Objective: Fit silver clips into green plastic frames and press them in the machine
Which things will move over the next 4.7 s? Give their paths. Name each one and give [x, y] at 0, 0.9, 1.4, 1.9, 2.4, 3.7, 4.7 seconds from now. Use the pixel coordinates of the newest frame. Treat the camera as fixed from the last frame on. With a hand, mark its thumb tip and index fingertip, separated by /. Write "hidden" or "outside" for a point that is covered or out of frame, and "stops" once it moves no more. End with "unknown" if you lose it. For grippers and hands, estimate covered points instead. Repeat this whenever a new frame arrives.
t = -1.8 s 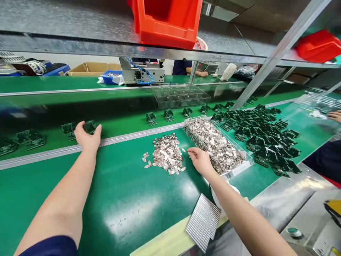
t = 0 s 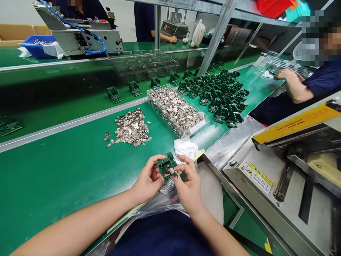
green plastic frame: [167, 165] [167, 171] [168, 171] [168, 177] [168, 158] [171, 163] [174, 167]
left hand: [169, 176]/[166, 159] [167, 172]/[166, 161] [167, 174]/[165, 163] [170, 179]/[168, 167] [176, 163]/[168, 154] [169, 165]/[168, 154] [173, 172]/[174, 160]
right hand: [173, 171]/[172, 173] [171, 172]/[172, 173] [170, 172]/[171, 173] [171, 177]/[176, 179] [177, 182]/[175, 186] [180, 171]/[177, 174] [177, 167]/[182, 171]

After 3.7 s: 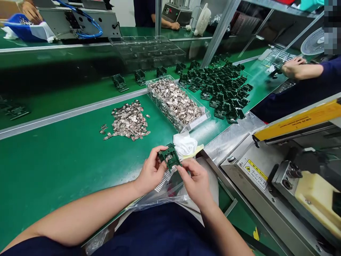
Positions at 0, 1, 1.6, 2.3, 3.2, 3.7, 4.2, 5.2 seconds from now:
green plastic frame: [169, 157] [171, 161] [183, 175] [333, 196] [332, 205] hidden hidden hidden
green plastic frame: hidden outside outside outside [221, 176] [219, 172] [104, 84] [115, 85]
green plastic frame: [16, 110] [16, 110] [16, 110] [16, 110] [16, 110] [16, 110] [16, 110] outside
left hand: [168, 160]/[166, 149] [172, 167]/[173, 155] [192, 181]/[196, 168] outside [230, 193]/[241, 176] [218, 179]/[232, 166] [110, 87]/[97, 78] [52, 103]/[16, 94]
right hand: [179, 166]/[176, 169] [175, 162]/[181, 166] [202, 200]/[211, 169] outside outside unknown

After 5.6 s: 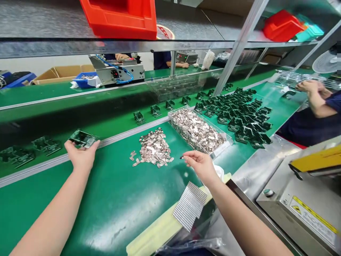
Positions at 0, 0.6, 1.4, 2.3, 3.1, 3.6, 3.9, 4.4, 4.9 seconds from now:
green plastic frame: [113, 149] [200, 196] [198, 198] [207, 214] [210, 196] [207, 194] [205, 192] [202, 192] [205, 194]
small silver clip: [182, 157] [207, 200] hidden hidden hidden hidden hidden hidden hidden
right hand: [183, 156]/[183, 156] [209, 199]/[215, 192] [200, 198]/[204, 194] [206, 211]/[216, 216] [202, 220]/[199, 225] [195, 221]/[191, 232] [192, 218]/[188, 232] [214, 206]/[210, 208] [203, 194]/[203, 199]

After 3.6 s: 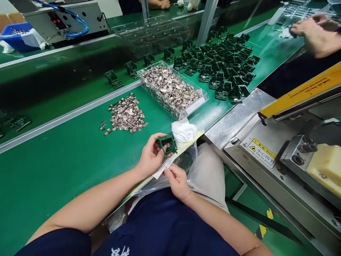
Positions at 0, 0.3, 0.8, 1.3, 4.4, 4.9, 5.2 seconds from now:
green plastic frame: hidden hidden hidden hidden [89, 87] [99, 84] [99, 84]
left hand: [170, 146]/[165, 136] [168, 145]/[164, 136] [166, 147]/[165, 136] [166, 150]/[167, 138] [94, 85]/[78, 77] [41, 115]/[25, 112] [35, 105]/[5, 100]
right hand: [165, 169]/[163, 177] [166, 168]/[164, 178] [179, 155]/[175, 157] [170, 147]/[170, 151] unknown

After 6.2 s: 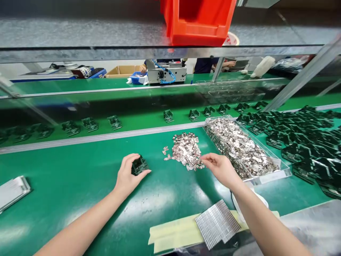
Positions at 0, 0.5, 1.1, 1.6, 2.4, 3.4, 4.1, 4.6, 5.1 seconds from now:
green plastic frame: [139, 166] [152, 176] [233, 216] [232, 221] [230, 226] [231, 219] [231, 217] [234, 224] [244, 233]
small silver clip: [200, 159] [212, 211] [239, 228] hidden hidden hidden hidden hidden hidden
left hand: [148, 171]/[139, 157] [160, 185]/[151, 169] [243, 235]/[234, 206] [236, 229]/[233, 211] [235, 230]/[230, 213] [237, 226]/[231, 207] [233, 222]/[230, 204] [231, 226]/[232, 209] [246, 243]/[246, 220]
right hand: [202, 160]/[201, 160] [218, 211]/[215, 213] [246, 234]/[243, 235] [241, 228]/[240, 233] [238, 231]/[241, 239] [225, 244]/[219, 253] [249, 248]/[241, 244] [237, 225]/[236, 233] outside/[276, 238]

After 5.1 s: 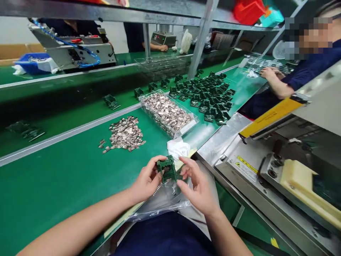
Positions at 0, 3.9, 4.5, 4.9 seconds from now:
green plastic frame: [32, 133] [10, 126] [156, 159] [163, 165]
small silver clip: hidden [138, 118] [168, 165] [167, 169]
left hand: [165, 175]/[167, 161] [47, 129]/[13, 128] [160, 168]/[156, 153] [165, 172]/[162, 157]
right hand: [176, 178]/[178, 161] [139, 116]/[138, 119] [171, 164]/[170, 167] [170, 170]/[167, 171]

